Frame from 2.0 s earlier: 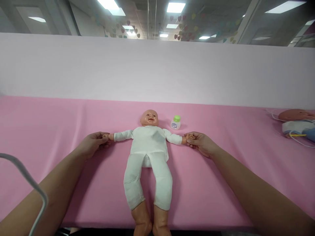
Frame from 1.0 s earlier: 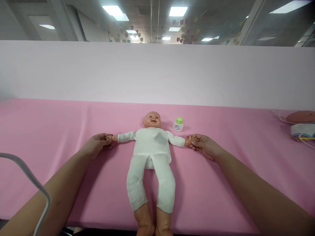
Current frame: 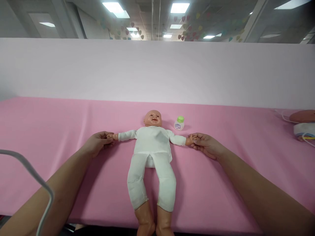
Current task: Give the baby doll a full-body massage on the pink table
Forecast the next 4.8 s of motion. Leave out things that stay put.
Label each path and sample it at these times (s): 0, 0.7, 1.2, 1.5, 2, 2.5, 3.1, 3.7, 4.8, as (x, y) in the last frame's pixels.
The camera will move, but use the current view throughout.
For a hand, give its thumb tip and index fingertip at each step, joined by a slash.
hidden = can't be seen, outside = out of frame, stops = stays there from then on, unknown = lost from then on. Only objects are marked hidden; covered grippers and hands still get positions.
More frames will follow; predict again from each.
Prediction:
left hand: (116, 139)/(114, 136) (114, 139)/(114, 135) (116, 138)/(114, 138) (116, 136)/(114, 136) (117, 138)/(114, 135) (135, 130)/(133, 126) (147, 142)/(150, 139) (116, 128)/(118, 129) (145, 143)/(150, 137)
right hand: (192, 140)/(191, 138) (193, 136)/(192, 132) (192, 140)/(194, 139) (192, 134)/(191, 137) (193, 136)/(194, 133) (174, 134)/(173, 128) (161, 151)/(152, 147) (185, 130)/(187, 130) (164, 148)/(156, 147)

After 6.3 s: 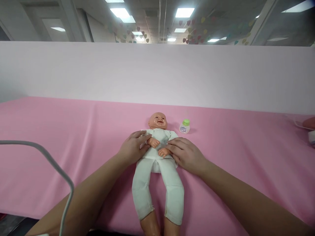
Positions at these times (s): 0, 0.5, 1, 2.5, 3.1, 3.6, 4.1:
left hand: (148, 145)/(152, 136) (143, 137)/(145, 132) (128, 128)/(129, 129) (127, 129)/(127, 130) (149, 145)/(152, 138) (142, 136)/(143, 131) (127, 127)/(127, 129)
right hand: (172, 151)/(165, 149) (179, 141)/(180, 132) (191, 131)/(196, 129) (192, 131)/(194, 130) (175, 150)/(168, 146) (181, 138)/(183, 130) (191, 129)/(195, 128)

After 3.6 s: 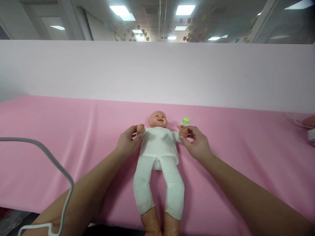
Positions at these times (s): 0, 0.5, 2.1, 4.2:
left hand: (142, 135)/(143, 130) (128, 126)/(128, 127) (127, 126)/(128, 127) (120, 130)/(118, 132)
right hand: (181, 136)/(182, 128) (191, 128)/(194, 126) (191, 129)/(197, 125) (189, 130)/(192, 133)

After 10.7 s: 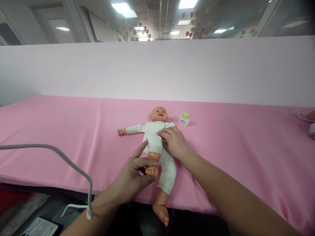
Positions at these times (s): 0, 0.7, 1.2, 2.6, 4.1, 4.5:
left hand: (157, 176)/(162, 167) (148, 215)/(148, 202) (147, 205)/(149, 197) (143, 210)/(147, 201) (140, 204)/(145, 192) (151, 175)/(155, 171)
right hand: (164, 138)/(157, 136) (191, 127)/(195, 125) (180, 124)/(185, 117) unknown

